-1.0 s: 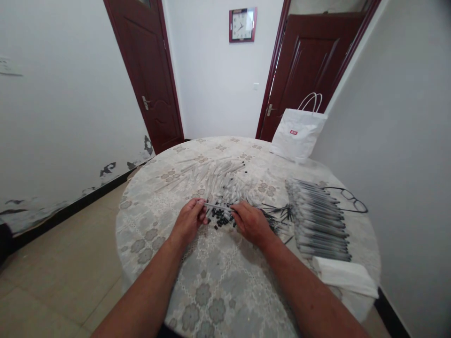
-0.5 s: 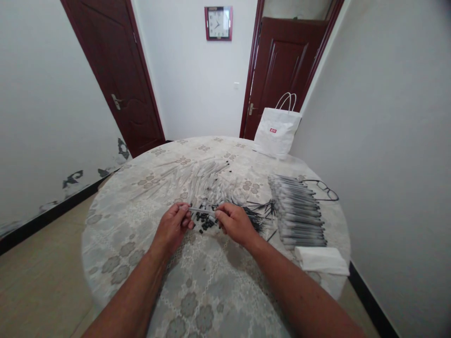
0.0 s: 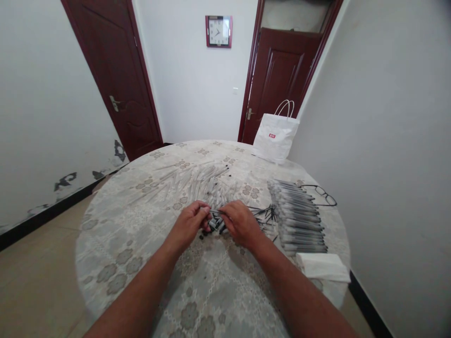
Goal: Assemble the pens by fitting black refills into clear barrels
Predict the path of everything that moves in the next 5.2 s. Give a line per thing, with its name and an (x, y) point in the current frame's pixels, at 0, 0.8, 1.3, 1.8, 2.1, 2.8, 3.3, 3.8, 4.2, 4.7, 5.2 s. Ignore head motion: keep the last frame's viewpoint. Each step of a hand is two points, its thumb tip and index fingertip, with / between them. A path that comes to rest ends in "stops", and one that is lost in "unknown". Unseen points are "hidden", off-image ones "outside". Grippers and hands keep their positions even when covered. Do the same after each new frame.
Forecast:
assembled clear pen: (215, 210) hidden hidden hidden hidden hidden (256, 193) stops
left hand: (210, 208)/(210, 210) (197, 203)/(198, 205) (198, 205)/(199, 206) (201, 207)/(202, 206) (202, 209)/(203, 205) (200, 211)/(201, 209) (195, 208)/(195, 206) (188, 207)/(190, 204) (190, 208)/(188, 204) (188, 207)/(186, 208) (190, 196)/(190, 197)
right hand: (222, 217)/(219, 214) (257, 189)/(256, 190) (256, 190)/(254, 190) (243, 204)/(244, 201) (233, 204)/(236, 203) (238, 210)/(234, 207) (242, 208)/(237, 205) (237, 208)/(234, 206) (236, 210)/(229, 208) (235, 211)/(230, 208) (232, 217)/(228, 212)

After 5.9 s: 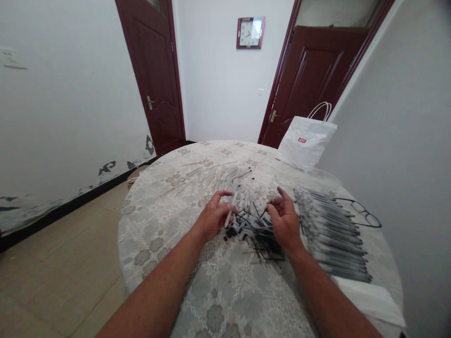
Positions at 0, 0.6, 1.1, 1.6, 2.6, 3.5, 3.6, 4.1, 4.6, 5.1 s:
clear pen barrel: (230, 211) (229, 197) (230, 197) (234, 201) (225, 201) (220, 196) (219, 195) (217, 197) (214, 195) (222, 197)
black pen refill: (271, 201) (258, 200) (256, 199) (247, 204) hidden hidden hidden hidden hidden hidden
left hand: (233, 206)/(232, 196) (222, 194)/(226, 196) (222, 195)/(226, 195) (228, 198)/(232, 198) (220, 196)/(223, 198) (223, 195)/(223, 196) (223, 195)/(223, 197) (221, 194)/(221, 197) (218, 193)/(217, 196) (229, 198)/(227, 199)
right hand: (270, 206)/(278, 190) (277, 200)/(278, 201) (278, 201)/(277, 202) (264, 208)/(260, 204) (280, 209)/(276, 208) (285, 211)/(280, 208) (281, 212)/(277, 209) (254, 221)/(248, 215) (229, 241)/(225, 240) (252, 215)/(254, 213)

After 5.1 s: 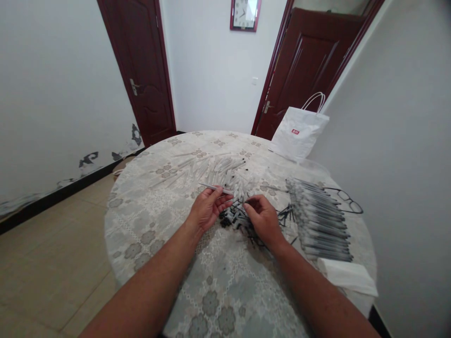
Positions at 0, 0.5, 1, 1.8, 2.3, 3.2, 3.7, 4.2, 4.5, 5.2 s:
clear pen barrel: (216, 189) (220, 193) (224, 195) (227, 198) (226, 198) (227, 200) (228, 200) (228, 200) (236, 196) (249, 191)
left hand: (223, 189)/(221, 190) (231, 197)/(230, 194) (234, 199)/(231, 196) (233, 199)/(231, 200) (234, 200)/(233, 199) (235, 201)/(234, 200) (236, 202)/(234, 201) (237, 204)/(236, 201) (234, 201)/(233, 201) (206, 222)/(208, 220)
right hand: (246, 205)/(248, 203) (244, 206)/(246, 203) (243, 206)/(245, 203) (245, 208)/(244, 208) (245, 210)/(245, 205) (245, 210)/(246, 205) (246, 209)/(245, 210) (245, 209)/(244, 213) (253, 205)/(251, 212) (263, 200)/(263, 197)

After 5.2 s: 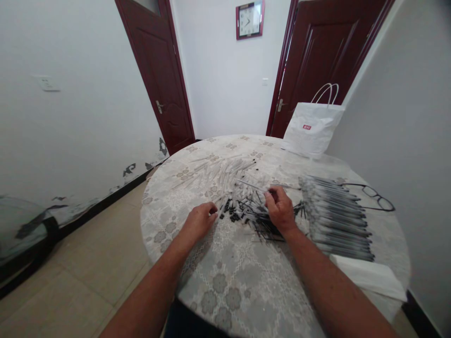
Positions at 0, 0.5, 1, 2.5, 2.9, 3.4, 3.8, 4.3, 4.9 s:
clear pen barrel: (254, 187) (252, 187) (256, 194) (249, 190) (246, 192) (244, 195) (244, 196) (243, 197) (262, 186)
left hand: (216, 215)/(218, 213) (221, 220)/(224, 214) (227, 208)/(228, 203) (227, 189)/(223, 188) (231, 191)/(227, 190) (234, 192)/(235, 191) (236, 194)/(237, 193) (242, 198)/(244, 197) (233, 193)/(234, 194)
right hand: (267, 195)/(267, 193) (269, 190)/(268, 195) (274, 200)/(274, 200) (270, 202)/(270, 200) (267, 203)/(268, 201) (260, 208)/(256, 204) (259, 205)/(259, 212) (256, 207)/(254, 207) (286, 187)/(285, 189)

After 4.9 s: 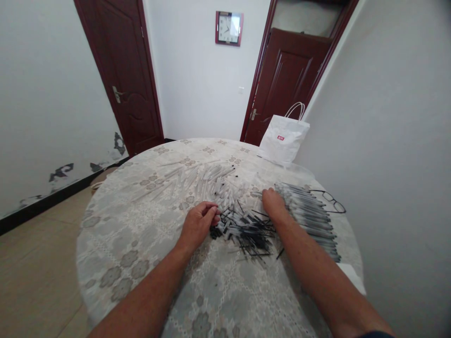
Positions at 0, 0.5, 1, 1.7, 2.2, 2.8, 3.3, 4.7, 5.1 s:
clear pen barrel: (249, 199) (256, 191) (264, 192) stops
clear pen barrel: hidden hidden hidden hidden hidden hidden (209, 207) (220, 215) (218, 207)
black pen refill: hidden hidden hidden hidden hidden hidden (270, 196) (250, 211) (237, 206)
left hand: (218, 208)/(218, 208) (218, 208)/(218, 208) (219, 213)/(221, 211) (199, 208)/(201, 204) (206, 221)/(204, 216) (206, 220)/(204, 221) (216, 211)/(216, 206) (221, 210)/(219, 208) (218, 208)/(217, 206)
right hand: (267, 197)/(266, 198) (264, 193)/(263, 194) (261, 208)/(257, 207) (244, 231)/(244, 234) (242, 228)/(240, 229) (240, 229)/(237, 230) (275, 194)/(272, 195) (267, 201)/(266, 203) (267, 200)/(265, 201)

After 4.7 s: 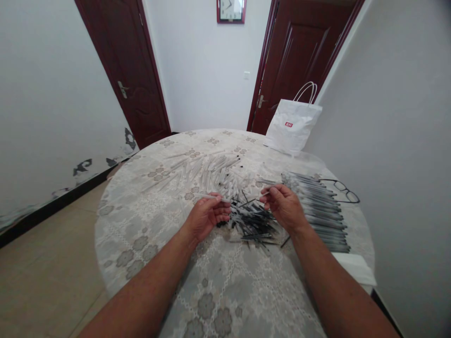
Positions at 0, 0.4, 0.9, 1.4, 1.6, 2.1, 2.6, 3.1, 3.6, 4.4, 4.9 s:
clear pen barrel: (222, 204) (220, 196) (217, 193) (216, 193) (214, 193) (223, 203) (224, 202) (200, 191) (195, 191) (199, 192) (215, 196)
black pen refill: (252, 200) (239, 196) (238, 194) (234, 194) (228, 196) hidden hidden hidden hidden hidden hidden
left hand: (222, 200)/(222, 198) (220, 198)/(220, 195) (218, 196)/(219, 193) (217, 195)/(218, 192) (218, 195)/(218, 193) (229, 206)/(231, 205) (225, 200)/(226, 203) (204, 187)/(206, 191) (203, 188)/(203, 192) (207, 189)/(206, 194) (221, 197)/(221, 196)
right hand: (271, 190)/(269, 193) (270, 190)/(268, 191) (269, 190)/(268, 191) (265, 194)/(263, 193) (256, 203)/(255, 201) (242, 217)/(240, 214) (244, 209)/(245, 209) (237, 219)/(233, 219) (223, 227)/(225, 229) (222, 222)/(216, 219) (235, 203)/(235, 200)

